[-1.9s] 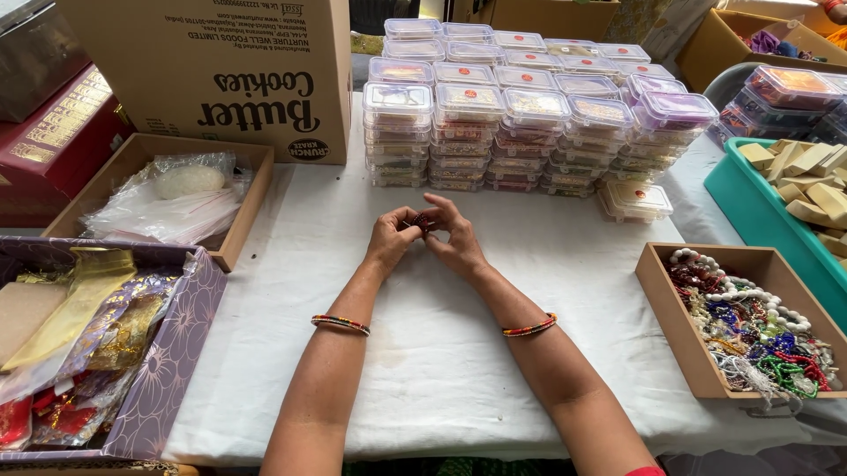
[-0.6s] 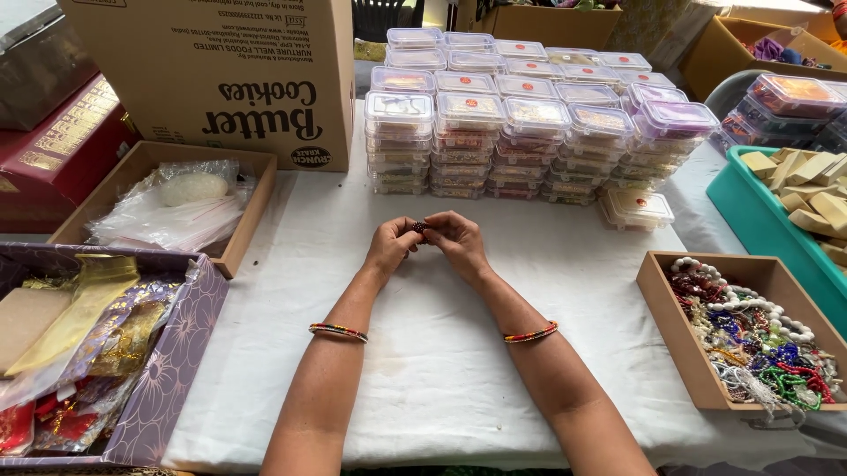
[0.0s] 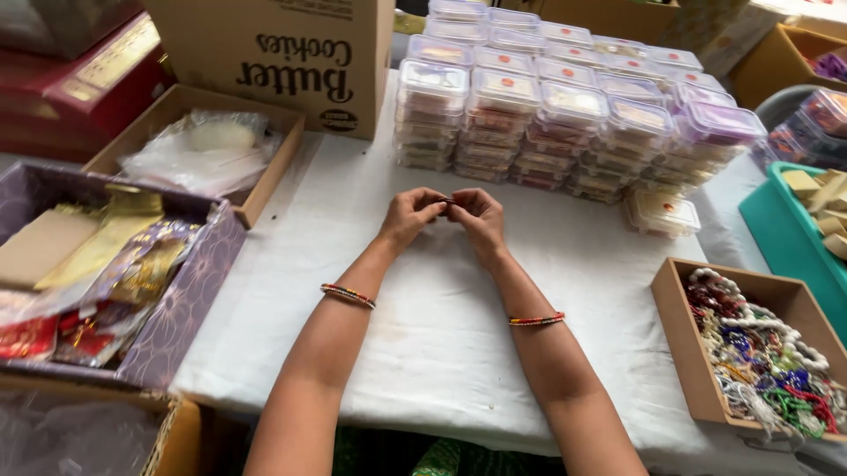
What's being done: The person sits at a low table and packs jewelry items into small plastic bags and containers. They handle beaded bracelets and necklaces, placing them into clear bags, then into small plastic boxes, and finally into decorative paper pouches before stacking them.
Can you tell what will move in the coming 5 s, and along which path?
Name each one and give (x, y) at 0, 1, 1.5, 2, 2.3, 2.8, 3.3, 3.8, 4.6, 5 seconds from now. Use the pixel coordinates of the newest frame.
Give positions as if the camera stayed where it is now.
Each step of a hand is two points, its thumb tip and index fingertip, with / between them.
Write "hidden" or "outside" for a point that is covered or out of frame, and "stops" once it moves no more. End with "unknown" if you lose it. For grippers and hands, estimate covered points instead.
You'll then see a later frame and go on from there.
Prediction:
dark red beaded bracelet: (447, 204) (446, 221) (444, 225) (443, 226) (443, 224) (445, 226) (445, 227) (467, 212) (438, 241) (439, 239)
small clear zip bag: hidden hidden hidden hidden hidden (244, 145) (236, 129) (398, 206) (411, 215) (421, 220)
left hand: (441, 206)/(443, 200) (250, 119)/(246, 119) (190, 160)/(196, 172) (199, 147)/(198, 163) (211, 139)/(208, 152) (237, 154)/(229, 156) (226, 109)/(219, 104) (431, 228)/(429, 223) (421, 224)/(415, 216) (426, 224)/(421, 224)
right hand: (452, 205)/(453, 192) (453, 218)/(445, 204) (450, 220)/(441, 207) (450, 221)/(441, 208) (449, 221)/(439, 209) (449, 223)/(440, 210) (450, 222)/(440, 210) (471, 209)/(467, 193) (445, 239)/(429, 232) (455, 235)/(434, 222)

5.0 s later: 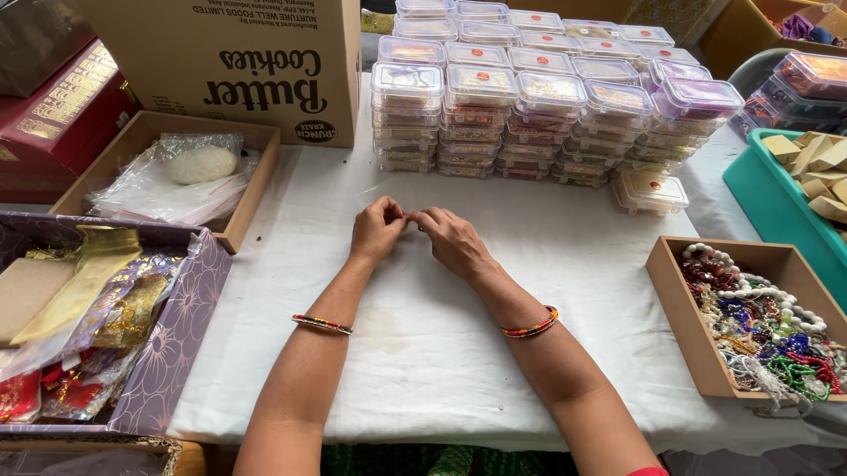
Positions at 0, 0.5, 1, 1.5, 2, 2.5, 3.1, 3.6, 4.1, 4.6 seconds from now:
dark red beaded bracelet: (419, 230) (419, 227) (414, 221) (413, 224) (412, 228) (418, 217) (407, 220) (396, 224) (389, 203) (429, 234)
small clear zip bag: (401, 214) (405, 217) (392, 208) (419, 206) (422, 205) (425, 200) (425, 194) (424, 206) (421, 199) (444, 211)
left hand: (406, 218)/(402, 219) (405, 231)/(415, 219) (401, 226)/(418, 214) (426, 212)/(421, 200) (413, 201)/(410, 197) (414, 204)/(379, 168) (405, 210)/(409, 210) (395, 208)/(402, 205) (372, 205)/(386, 195) (424, 233)/(418, 228)
right hand: (435, 225)/(414, 215) (429, 222)/(413, 215) (415, 240)/(413, 232) (423, 224)/(423, 217) (435, 206)/(438, 207) (443, 193)/(442, 190) (447, 202)/(466, 169) (453, 202)/(452, 195) (456, 206)/(446, 192) (465, 189)/(461, 188)

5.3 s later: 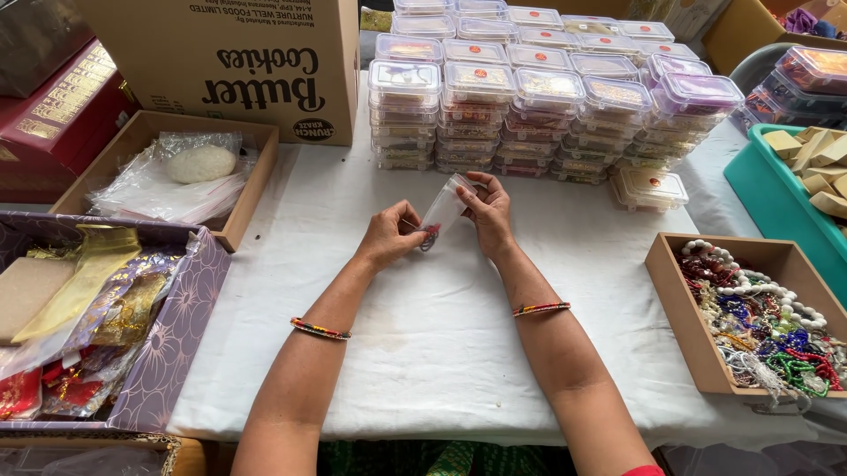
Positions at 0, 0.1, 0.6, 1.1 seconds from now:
dark red beaded bracelet: (429, 237) (435, 240) (421, 223) (418, 216)
small clear zip bag: (443, 210) (445, 212) (422, 206) (412, 203)
left hand: (429, 233)/(421, 226) (432, 238)/(431, 222) (419, 213)/(420, 199) (412, 209)/(414, 195)
right hand: (460, 188)/(467, 175) (459, 189)/(468, 171) (422, 213)/(421, 206) (431, 219)/(426, 210)

